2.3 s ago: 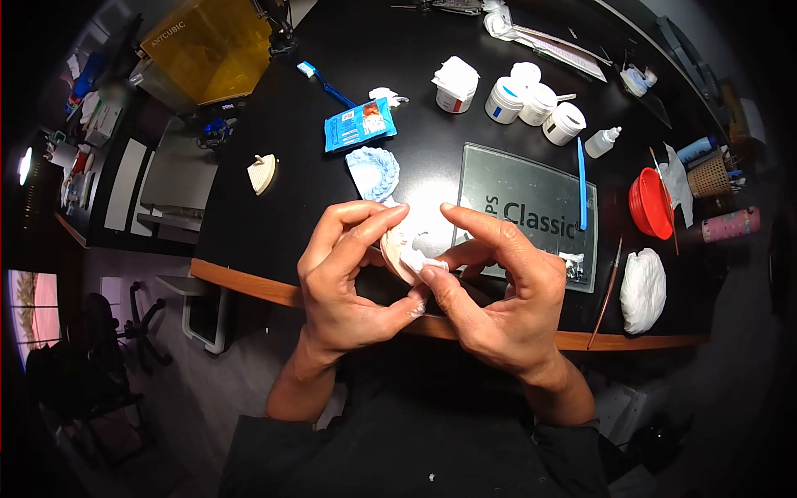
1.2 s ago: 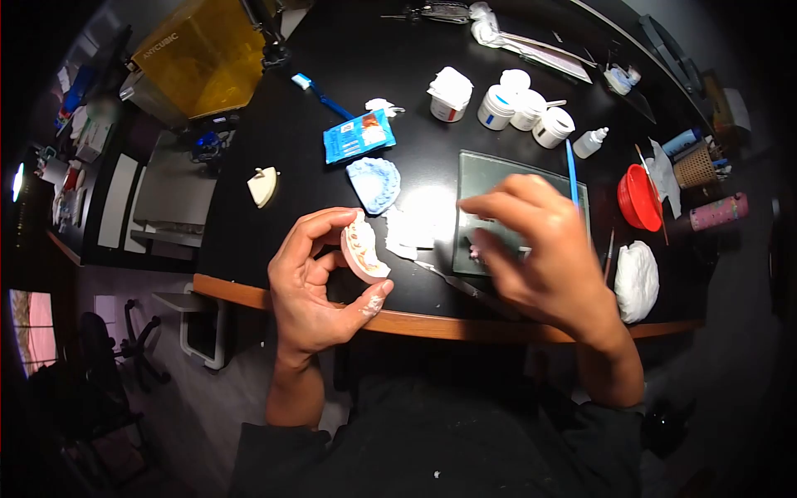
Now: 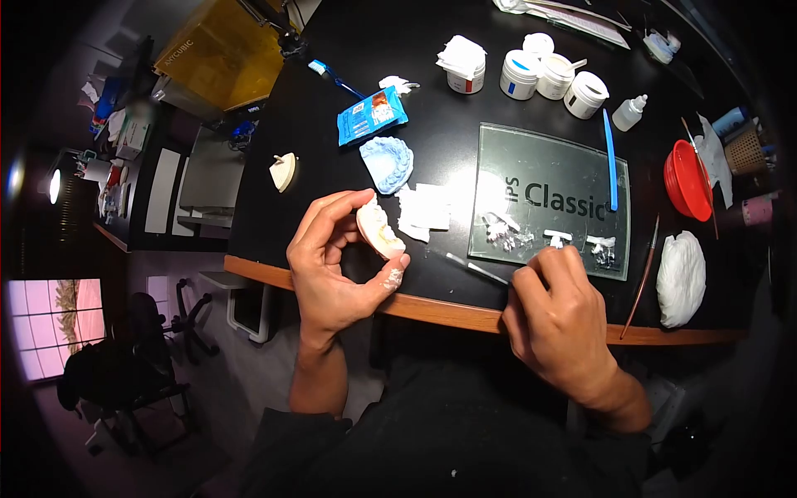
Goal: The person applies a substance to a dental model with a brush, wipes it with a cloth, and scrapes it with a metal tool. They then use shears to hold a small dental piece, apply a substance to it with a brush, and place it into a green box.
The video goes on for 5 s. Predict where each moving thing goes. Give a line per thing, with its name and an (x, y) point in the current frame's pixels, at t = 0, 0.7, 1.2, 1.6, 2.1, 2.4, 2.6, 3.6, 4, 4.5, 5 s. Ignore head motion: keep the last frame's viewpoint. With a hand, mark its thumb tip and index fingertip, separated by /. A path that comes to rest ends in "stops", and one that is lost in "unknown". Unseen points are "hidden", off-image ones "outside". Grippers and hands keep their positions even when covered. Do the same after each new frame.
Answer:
pinkish plaster dental model: (379, 229) (408, 216) stops
metal scalpel: (488, 274) (566, 242) (526, 257) (512, 277) (495, 277) (495, 284) (495, 282) stops
left hand: (400, 257)/(372, 192) (428, 244)/(402, 178) (429, 241)/(400, 177) (426, 236)/(396, 178) (426, 237)/(396, 176) (423, 238)/(400, 176) stops
right hand: (523, 295)/(531, 294) (601, 236)/(586, 234) (500, 247)/(497, 229) (459, 245)/(469, 232) (448, 247)/(465, 242) (444, 252)/(464, 252) (445, 250)/(462, 252) stops

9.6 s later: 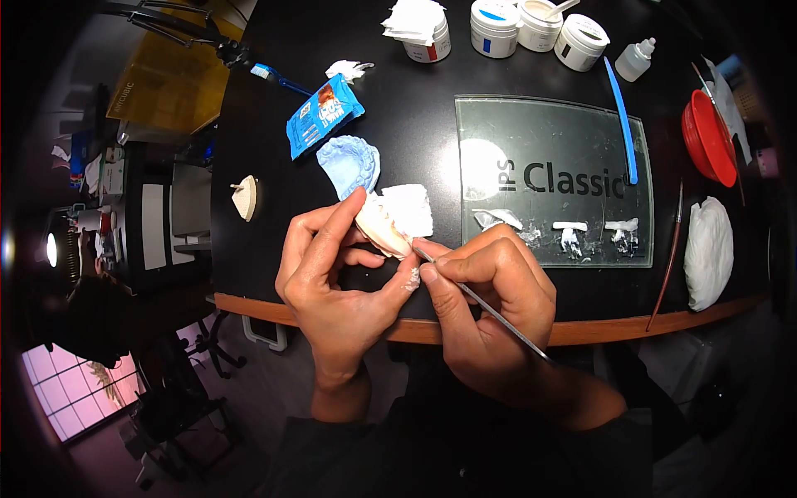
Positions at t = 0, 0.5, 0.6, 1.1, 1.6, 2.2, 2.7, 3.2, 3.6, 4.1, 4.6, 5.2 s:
pinkish plaster dental model: (381, 227) (381, 227) (381, 227) (383, 225) (373, 237) (352, 257) (362, 267) (335, 253) (336, 246) stops
metal scalpel: (477, 299) (475, 301) (476, 301) (478, 298) (508, 294) (496, 304) (473, 317) (525, 349) (462, 181) (414, 151) (366, 109) (388, 148)
left hand: (408, 251)/(365, 185) (409, 252)/(366, 184) (409, 252)/(367, 185) (409, 251)/(368, 184) (405, 261)/(353, 196) (386, 292)/(321, 236) (380, 283)/(345, 248) (366, 280)/(304, 225) (359, 275)/(310, 225) (347, 327)/(306, 308) outside outside
right hand: (430, 269)/(446, 278) (429, 268)/(447, 275) (429, 268)/(447, 274) (434, 266)/(447, 269) (458, 264)/(472, 261) (442, 283)/(463, 281) (416, 301)/(441, 303) (467, 310)/(471, 300) (479, 174)/(449, 161) (412, 140)/(414, 134) (398, 131)/(404, 127) (419, 152)/(403, 149)

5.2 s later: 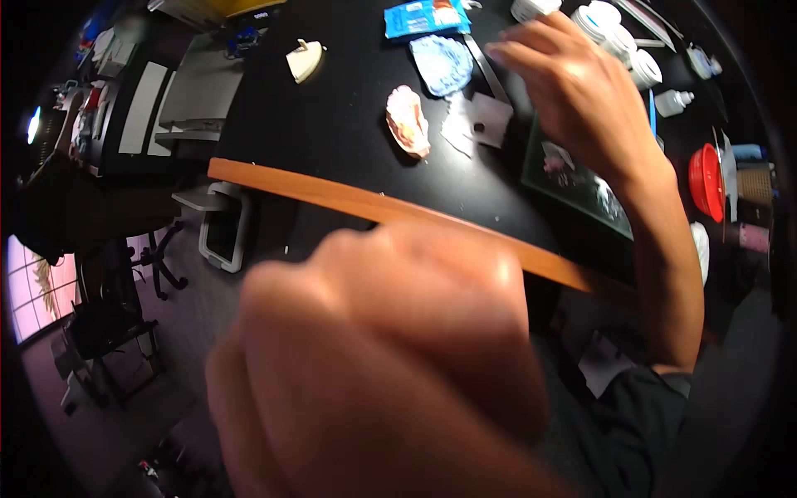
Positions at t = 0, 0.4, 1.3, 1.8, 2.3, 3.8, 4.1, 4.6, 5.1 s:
left hand: (502, 480)/(505, 472) (469, 429)/(510, 410) (315, 202)/(339, 140) (384, 138)/(383, 110) (382, 140)/(381, 114) (385, 149)/(384, 124) (383, 149)/(386, 124) (414, 143)/(341, 64) (408, 134)/(305, 58)
right hand: (530, 73)/(517, 66) (593, 156)/(583, 132) (646, 203)/(647, 183) (662, 208)/(665, 190) (704, 221)/(709, 204) (649, 191)/(650, 165) (639, 183)/(640, 160) (726, 175)/(733, 170) (728, 180)/(735, 177)

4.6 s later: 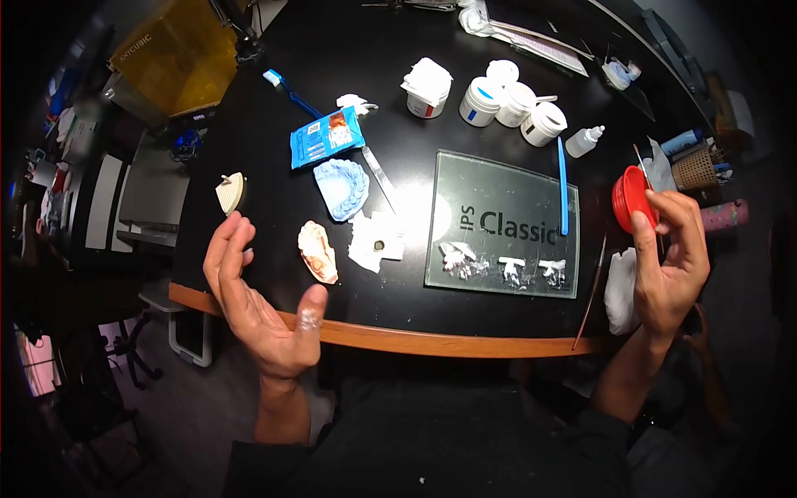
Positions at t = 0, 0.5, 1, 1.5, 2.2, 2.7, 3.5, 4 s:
left hand: (316, 285)/(248, 227) (307, 284)/(220, 225) (295, 295)/(208, 254) (317, 289)/(225, 243) (292, 271)/(233, 242) (282, 266)/(256, 241) (301, 258)/(242, 230) (308, 260)/(246, 232)
right hand: (637, 214)/(645, 205) (643, 212)/(651, 207) (664, 244)/(679, 242) (749, 188)/(747, 188) (735, 189)/(734, 190) (738, 172)/(737, 167) (720, 172)/(724, 174) (727, 165)/(732, 169)

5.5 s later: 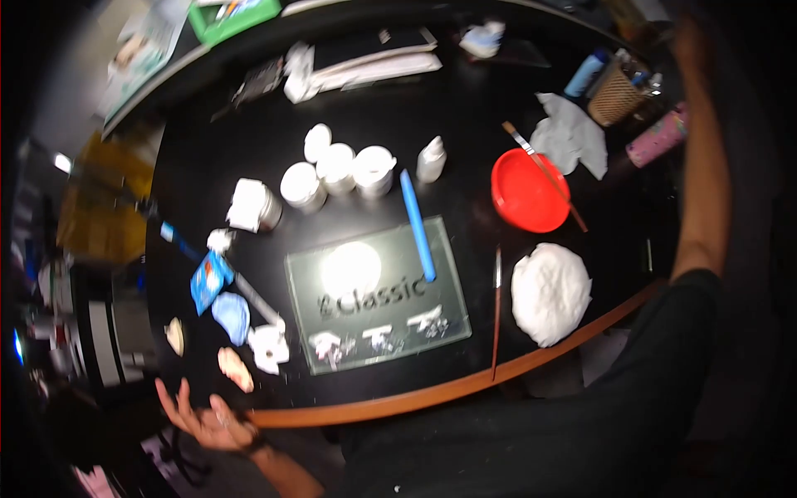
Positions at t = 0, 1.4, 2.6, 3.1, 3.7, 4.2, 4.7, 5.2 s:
metal locking forceps: hidden (267, 441) (271, 343) (262, 314) stops
left hand: (208, 397)/(182, 381) (249, 434)/(281, 426) (246, 452)/(238, 426) (255, 420)/(247, 420) (255, 371)/(250, 369) stops
right hand: (681, 18)/(683, 19) (274, 315)/(270, 277) (275, 363)/(270, 351) (273, 347)/(275, 327) (278, 341)/(286, 333) stops

